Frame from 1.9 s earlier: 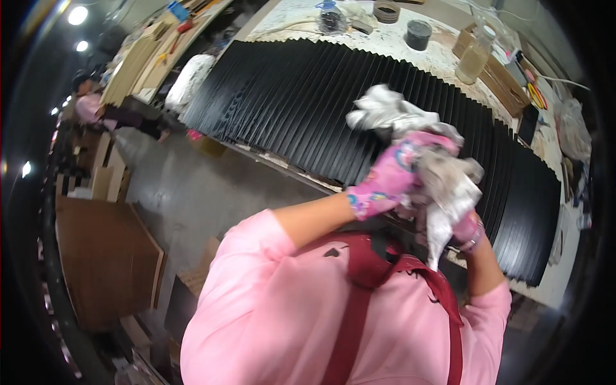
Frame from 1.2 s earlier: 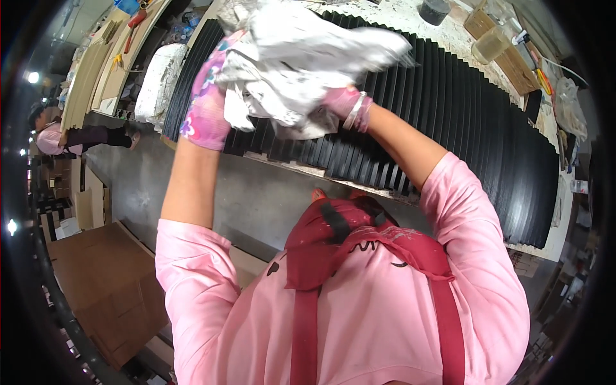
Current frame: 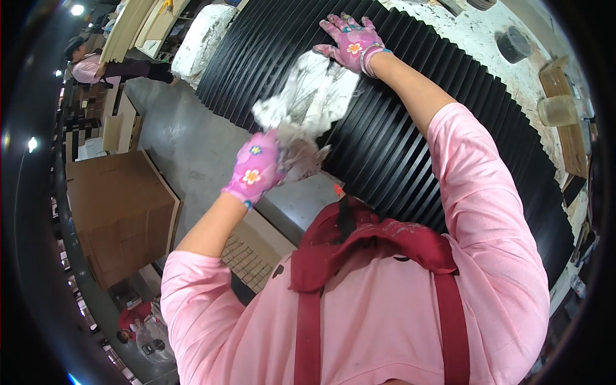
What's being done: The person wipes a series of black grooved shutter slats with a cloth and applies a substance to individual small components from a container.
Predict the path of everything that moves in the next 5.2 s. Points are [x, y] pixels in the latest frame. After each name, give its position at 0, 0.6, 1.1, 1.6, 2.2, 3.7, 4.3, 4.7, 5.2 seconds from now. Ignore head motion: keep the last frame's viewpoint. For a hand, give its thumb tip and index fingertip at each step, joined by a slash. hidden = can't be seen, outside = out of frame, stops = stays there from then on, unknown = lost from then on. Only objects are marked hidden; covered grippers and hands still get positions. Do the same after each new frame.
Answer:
stained white cloth: [308, 104] [288, 109] [241, 177] [301, 127] [269, 131] [211, 170] [273, 47] [249, 40] [308, 7]
left hand: [284, 174]/[276, 137] [291, 116]/[272, 102] [238, 201]/[243, 179] [289, 139]/[290, 109] [261, 143]/[263, 124] [190, 172]/[189, 153] [280, 52]/[264, 25] [245, 33]/[242, 13] outside

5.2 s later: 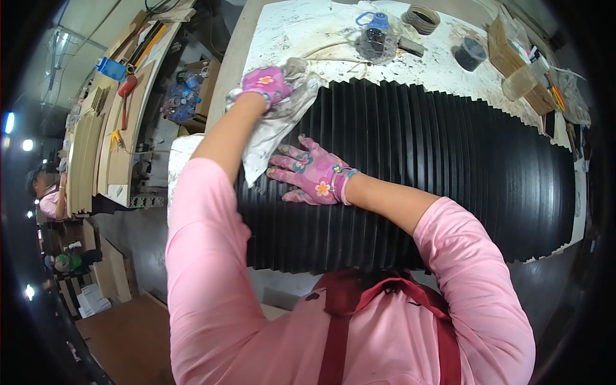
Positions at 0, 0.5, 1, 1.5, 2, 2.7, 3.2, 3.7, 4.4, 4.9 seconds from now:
stained white cloth: [284, 108] [294, 96] [329, 97] [249, 75] [273, 75] [477, 149] [504, 148] [452, 108] [460, 93] [451, 65]
left hand: [289, 92]/[275, 85] [293, 80]/[275, 71] [333, 86]/[319, 81] [233, 43]/[231, 35] [267, 53]/[263, 45] [465, 170]/[462, 142] [472, 202]/[476, 165] [467, 206]/[473, 165] [474, 211]/[485, 173] [466, 200]/[481, 163]
right hand: [286, 198]/[273, 172] [285, 198]/[269, 173] [282, 199]/[268, 175] [280, 198]/[268, 174] [276, 201]/[261, 175] [480, 175]/[463, 148] [511, 163]/[509, 134] [464, 109]/[457, 94] [466, 92]/[461, 85] [458, 72]/[458, 58]

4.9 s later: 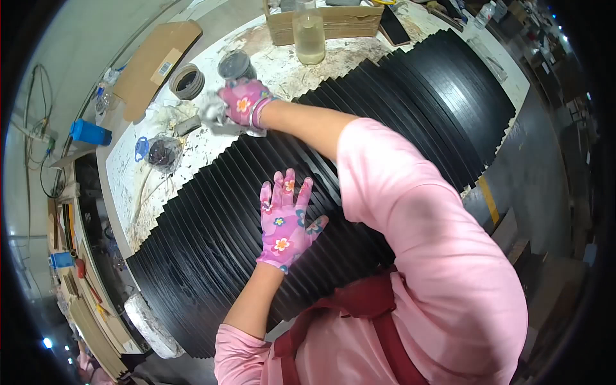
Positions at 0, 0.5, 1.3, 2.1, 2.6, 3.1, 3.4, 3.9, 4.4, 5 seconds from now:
stained white cloth: [219, 114] [334, 120] [336, 114] stops
clear plastic bottle top with blue cap: [162, 152] [162, 152] [161, 153] [116, 154] [131, 183] [122, 193] stops
gray and black sponge block: [188, 125] [188, 125] [188, 124] [183, 114] [179, 112] [180, 122] [174, 131] [151, 143] [150, 136] [144, 137]
thin black spatula: hidden hidden hidden hidden hidden hidden [158, 142] [137, 148] [144, 151] [144, 151]
left hand: [320, 220]/[308, 178] [328, 215]/[312, 179] [152, 144]/[143, 119] [96, 157]/[97, 155] [120, 171]/[112, 163] [165, 142]/[160, 142] [155, 140]/[153, 140] [125, 148]/[129, 151] [132, 151]/[137, 151] [135, 152]/[136, 151]
right hand: [232, 110]/[227, 94] [346, 110]/[338, 72] [201, 126]/[195, 111] [185, 113]/[190, 105] [183, 107]/[187, 104] [199, 111]/[189, 119] [183, 124]/[184, 122] [159, 148]/[157, 129] [155, 138]/[160, 124] [150, 136]/[155, 124]

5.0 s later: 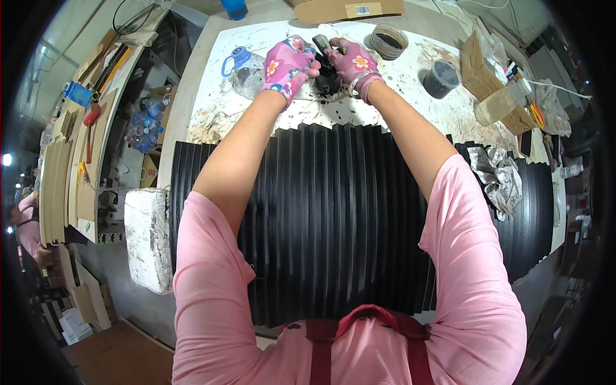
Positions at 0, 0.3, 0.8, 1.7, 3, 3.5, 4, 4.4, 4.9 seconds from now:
gray and black sponge block: [323, 46] [340, 54] [344, 50] [344, 67] [348, 64] [340, 61] [360, 74] [338, 123] [281, 142]
thin black spatula: [321, 58] [319, 61] [324, 63] [324, 74] [318, 70] [329, 65] [328, 66] hidden hidden
left hand: [309, 49]/[310, 49] [304, 46]/[307, 50] [308, 50]/[309, 52] [304, 80]/[310, 79] [299, 67]/[304, 71] [320, 63]/[319, 58] [323, 61]/[324, 58] [191, 126]/[190, 105] [165, 299]/[172, 291]
right hand: [326, 51]/[333, 45] [345, 56]/[341, 56] [344, 48]/[346, 45] [358, 64]/[345, 66] [359, 61]/[350, 64] [340, 63]/[343, 61] [374, 75]/[362, 77] [362, 122]/[341, 128] [281, 153]/[287, 127]

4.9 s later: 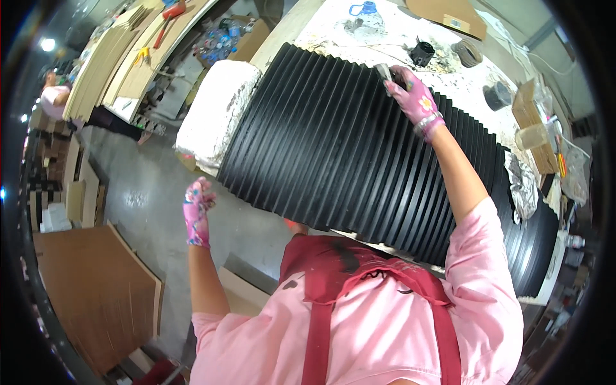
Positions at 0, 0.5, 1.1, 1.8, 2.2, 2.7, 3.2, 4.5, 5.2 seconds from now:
gray and black sponge block: [386, 76] [287, 102] [321, 64] [294, 52] [288, 69] [300, 65] [242, 143] [296, 99] [290, 81]
left hand: [195, 182]/[203, 179] [224, 186]/[230, 177] [232, 190]/[238, 181] [230, 189]/[237, 183] [230, 190]/[238, 183] [238, 203]/[248, 202] [236, 203]/[244, 186] [237, 203]/[247, 195] [240, 210]/[249, 206]
right hand: [386, 81]/[392, 70] [294, 114]/[297, 104] [321, 75]/[327, 66] [294, 63]/[300, 54] [293, 84]/[293, 67] [299, 73]/[306, 63] [249, 158]/[251, 136] [298, 116]/[305, 98] [295, 97]/[300, 84]

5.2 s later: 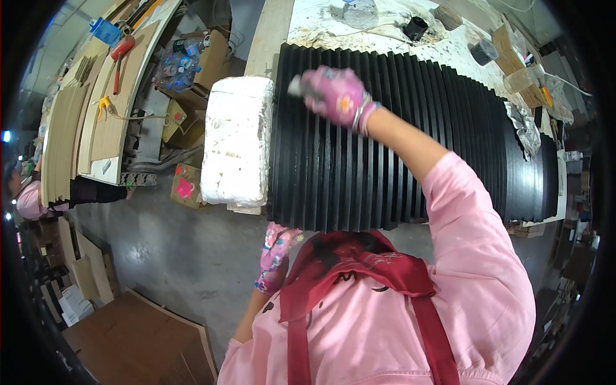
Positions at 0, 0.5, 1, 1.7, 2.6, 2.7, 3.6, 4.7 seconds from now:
gray and black sponge block: [298, 87] [329, 49] [367, 81] [358, 105] [384, 65] [401, 48] [419, 61] [354, 158]
left hand: [290, 239]/[297, 232] [293, 240]/[295, 237] [293, 238]/[294, 237] [328, 240]/[338, 237] [334, 246]/[345, 235] [331, 246]/[342, 236] [368, 246]/[376, 233] [342, 239]/[351, 225]
right hand: [310, 102]/[310, 87] [331, 61]/[333, 56] [372, 93]/[378, 83] [362, 117]/[364, 99] [391, 76]/[393, 68] [400, 56]/[406, 56] [421, 69]/[423, 64] [367, 176]/[366, 160]

